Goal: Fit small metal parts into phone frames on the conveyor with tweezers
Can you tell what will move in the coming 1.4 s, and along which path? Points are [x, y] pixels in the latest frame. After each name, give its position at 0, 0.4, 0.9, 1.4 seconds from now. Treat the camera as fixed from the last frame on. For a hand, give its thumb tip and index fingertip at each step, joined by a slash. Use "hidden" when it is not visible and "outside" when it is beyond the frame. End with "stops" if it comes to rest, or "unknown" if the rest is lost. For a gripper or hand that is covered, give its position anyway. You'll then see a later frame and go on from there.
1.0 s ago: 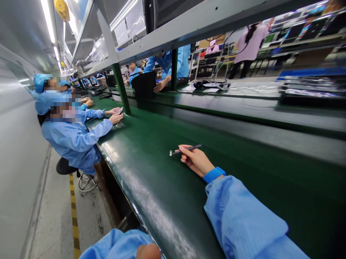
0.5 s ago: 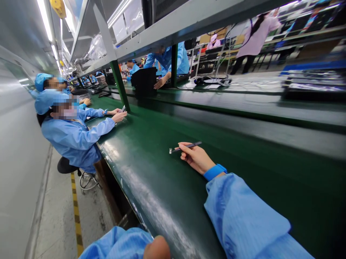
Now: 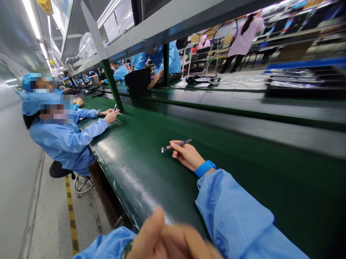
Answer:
left hand: [165, 194]/[199, 213] [166, 187]/[167, 182] [172, 191]/[166, 184] [167, 186]/[162, 180]

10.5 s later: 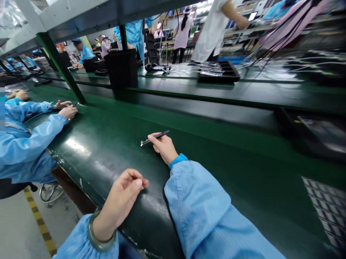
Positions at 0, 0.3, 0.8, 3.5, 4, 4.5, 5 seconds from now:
black tray with phone frame: [319, 135] [319, 135] hidden [268, 122] [212, 139] [195, 164] [172, 199]
left hand: [141, 178]/[141, 177] [110, 206]/[112, 209] [91, 169]/[104, 182] [145, 193]/[146, 190] [144, 191]/[148, 193] [143, 189]/[144, 186] [144, 178]/[146, 169]
right hand: [149, 136]/[150, 137] [149, 135]/[151, 137] [150, 135]/[152, 136] [267, 138]/[270, 138] [214, 165]/[212, 165] unknown

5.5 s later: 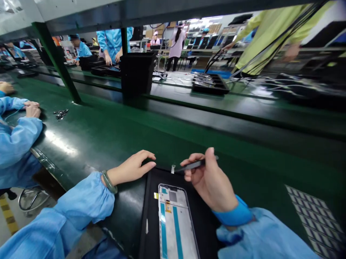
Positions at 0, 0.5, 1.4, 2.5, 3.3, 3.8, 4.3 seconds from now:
black tweezers: [196, 165] [198, 183] [196, 186] [194, 190] hidden hidden hidden
small metal part: [173, 169] [171, 185] [170, 187] [167, 186] hidden hidden hidden
left hand: [154, 165]/[157, 161] [161, 190]/[162, 183] [162, 196]/[164, 192] [166, 202]/[170, 194] [169, 200]/[171, 190] [170, 200]/[171, 189] [170, 205]/[172, 190]
right hand: [205, 146]/[192, 159] [185, 176]/[190, 174] [181, 181]/[185, 183] [179, 184]/[180, 186] unknown

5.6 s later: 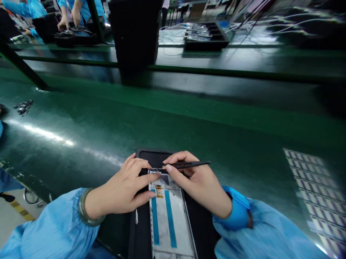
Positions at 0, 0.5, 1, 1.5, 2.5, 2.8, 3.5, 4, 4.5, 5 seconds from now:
black tweezers: [184, 165] [184, 164] [187, 165] [189, 165] [189, 168] [188, 167] [186, 169] [188, 183] [187, 173] [187, 172]
right hand: [167, 165]/[168, 164] [167, 164]/[168, 163] [168, 163]/[169, 165] [169, 163]/[171, 165] [169, 167]/[171, 167] [169, 166]/[170, 167] [168, 167]/[169, 167] [168, 175]/[168, 176] [169, 170]/[168, 169] [169, 169]/[168, 168]

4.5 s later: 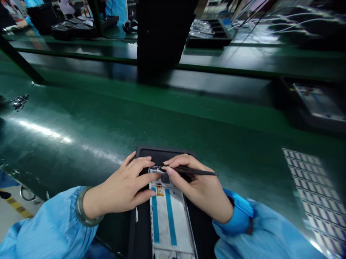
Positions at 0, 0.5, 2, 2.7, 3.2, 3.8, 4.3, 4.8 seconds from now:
black tweezers: [189, 171] [189, 171] [193, 173] [181, 175] [193, 173] [193, 175] stops

